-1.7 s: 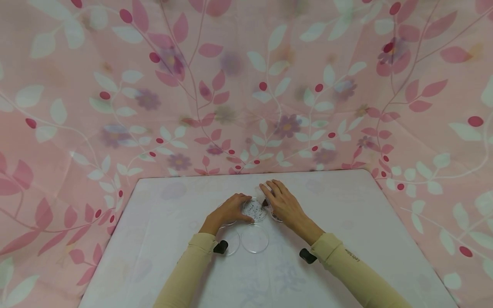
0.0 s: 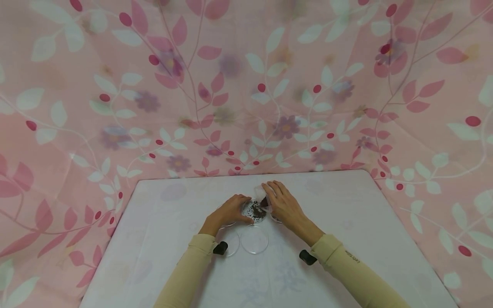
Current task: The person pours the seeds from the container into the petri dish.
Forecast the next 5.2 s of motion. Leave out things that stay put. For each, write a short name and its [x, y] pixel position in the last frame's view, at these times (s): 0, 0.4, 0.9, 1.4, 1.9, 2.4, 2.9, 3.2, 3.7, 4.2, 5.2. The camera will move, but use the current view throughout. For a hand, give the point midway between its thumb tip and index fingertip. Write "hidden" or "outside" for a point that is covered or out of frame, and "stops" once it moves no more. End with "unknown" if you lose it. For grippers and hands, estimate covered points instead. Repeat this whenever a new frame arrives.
clear plastic seed container: [263, 198] [265, 197] [271, 195] [283, 193] [302, 195] [316, 201] [322, 208] [322, 210] stops
right hand: [267, 196] [269, 197] [274, 196] [285, 194] [302, 196] [317, 203] [324, 209] [326, 211] [326, 211] [326, 211] [293, 209]

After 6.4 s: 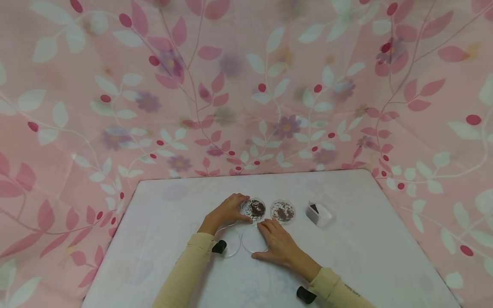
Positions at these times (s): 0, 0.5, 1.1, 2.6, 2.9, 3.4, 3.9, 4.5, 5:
clear round petri dish lid: [256, 239] [256, 239] [260, 229] [275, 202] [273, 202] [270, 202] [269, 203] [265, 203] [261, 203]
right hand: [253, 241] [253, 241] [258, 230] [271, 200] [270, 199] [268, 200] [267, 201] [263, 201] [258, 202]

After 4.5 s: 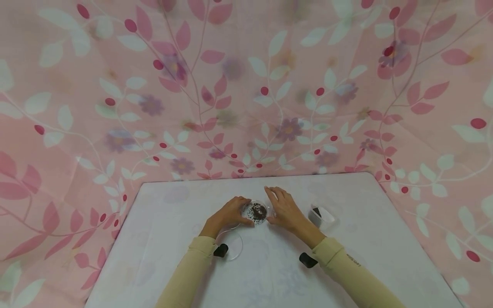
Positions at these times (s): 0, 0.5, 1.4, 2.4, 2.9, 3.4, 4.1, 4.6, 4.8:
clear round petri dish lid: [267, 205] [264, 206] [257, 209] [256, 213] stops
left hand: [251, 214] [251, 214] [250, 213] [244, 215] [244, 215] [230, 213] [225, 220] stops
right hand: [265, 204] [260, 205] [250, 210] [245, 214] stops

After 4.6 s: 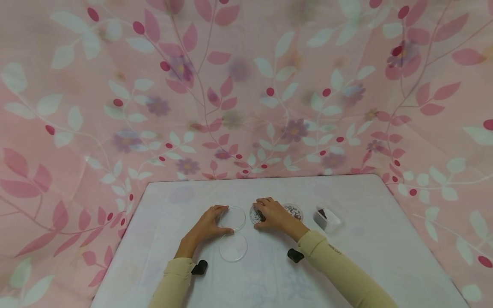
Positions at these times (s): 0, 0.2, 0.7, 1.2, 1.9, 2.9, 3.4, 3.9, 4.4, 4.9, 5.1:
clear plastic seed container: [328, 218] [328, 218] [328, 218] [328, 218] [330, 217] [329, 214] [329, 212] [325, 203] [315, 196] [297, 191] [290, 191]
right hand: [252, 216] [252, 216] [265, 202] [318, 199] [337, 215] [333, 215] [333, 212] [328, 204] [316, 197] [298, 194] [290, 193]

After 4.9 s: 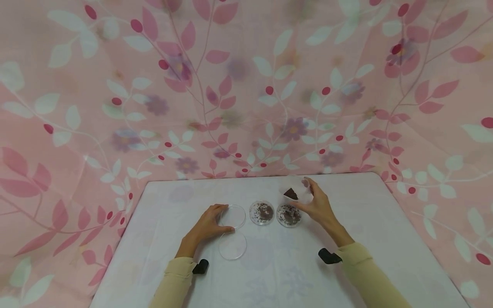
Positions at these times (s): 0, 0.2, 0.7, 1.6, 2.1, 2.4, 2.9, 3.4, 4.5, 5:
clear plastic seed container: [297, 190] [289, 190] [269, 193] [249, 202] [244, 203] stops
right hand: [297, 192] [289, 192] [268, 194] [250, 201] [246, 202] [245, 203] [243, 205] [241, 203] stops

